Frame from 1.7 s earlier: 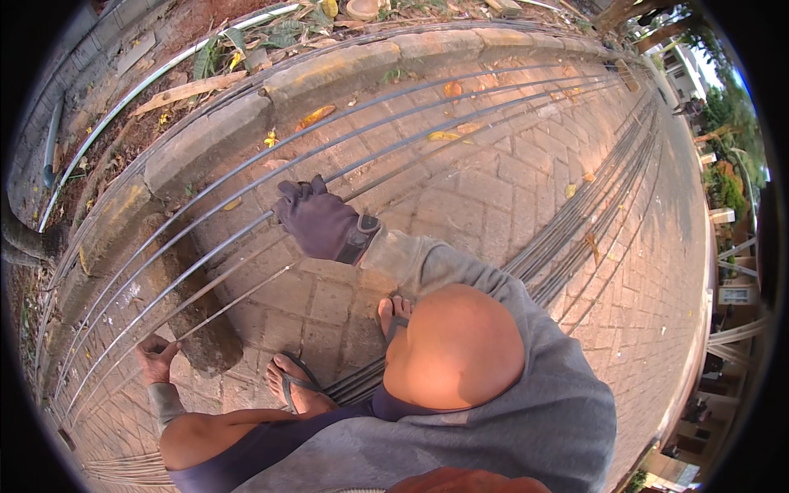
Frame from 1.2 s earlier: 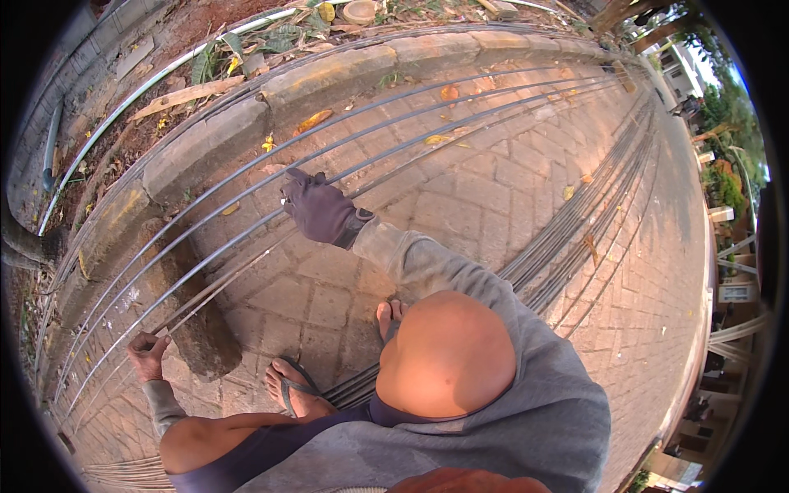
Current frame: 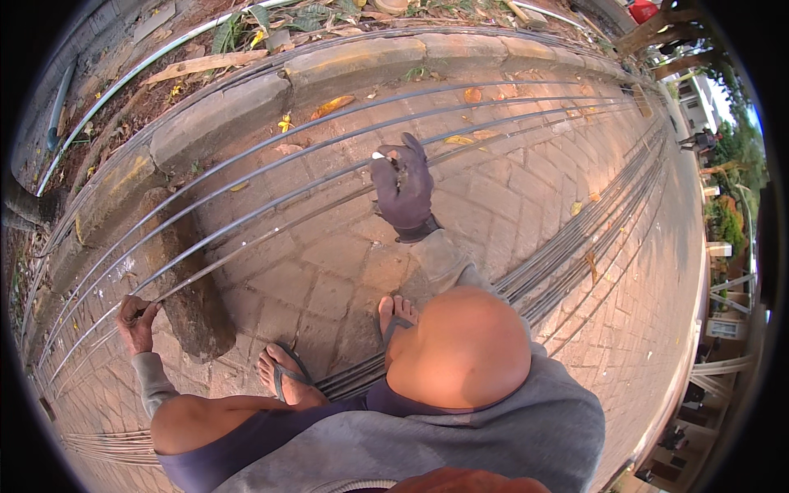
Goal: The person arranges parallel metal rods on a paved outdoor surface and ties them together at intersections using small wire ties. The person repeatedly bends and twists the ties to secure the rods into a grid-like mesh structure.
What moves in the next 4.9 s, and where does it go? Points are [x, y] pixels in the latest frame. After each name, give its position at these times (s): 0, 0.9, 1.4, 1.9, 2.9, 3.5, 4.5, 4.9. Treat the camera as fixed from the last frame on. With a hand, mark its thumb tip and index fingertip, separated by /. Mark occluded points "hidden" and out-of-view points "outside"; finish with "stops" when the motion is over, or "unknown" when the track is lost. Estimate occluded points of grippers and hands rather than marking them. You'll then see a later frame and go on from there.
brown metal rod with white marks: [274, 232] [270, 236] [263, 244] [264, 239] [248, 248] [244, 248] [221, 260] [202, 269]
small white chalk piece: [377, 157] [454, 151] [438, 214] [459, 158] [380, 184] [345, 235] [324, 273] [232, 249]
left hand: [156, 307]/[146, 311] [157, 308]/[145, 312] [156, 307]/[145, 312] [156, 305]/[146, 312] [159, 307]/[149, 310] [161, 304]/[154, 308] [168, 299]/[157, 302] [169, 297]/[159, 299]
right hand: [380, 166]/[386, 157] [456, 155]/[459, 152] [437, 214]/[439, 212] [462, 161]/[461, 163] [385, 189]/[390, 181] [348, 246]/[347, 236] [330, 278]/[324, 271] [247, 254]/[234, 247]

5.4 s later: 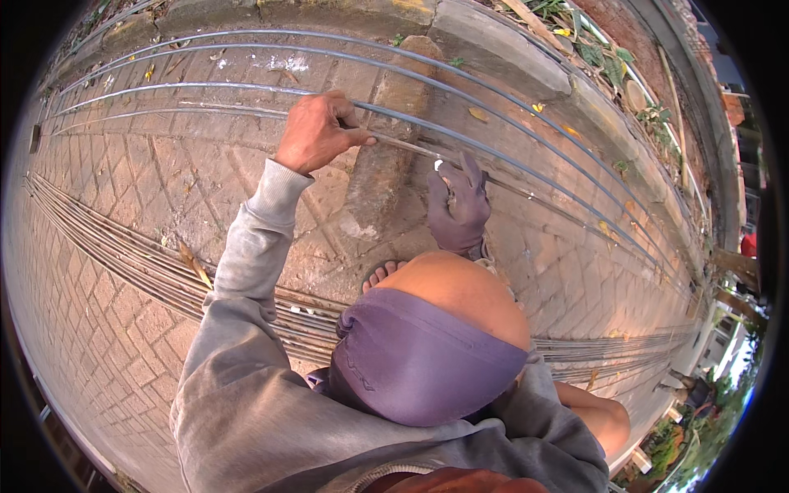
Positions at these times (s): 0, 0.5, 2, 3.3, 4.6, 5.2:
small white chalk piece: [439, 165] [430, 201] [470, 161] [283, 137] [361, 103] [457, 152]
left hand: [366, 142]/[347, 130] [368, 142]/[350, 133] [268, 106]/[267, 101] [274, 106]/[277, 102] [276, 109]/[283, 97] [239, 122]/[256, 128]
right hand: [435, 179]/[443, 169] [428, 209]/[430, 195] [465, 166]/[471, 154] [292, 140]/[293, 124] [374, 108]/[366, 92] [466, 157]/[469, 156]

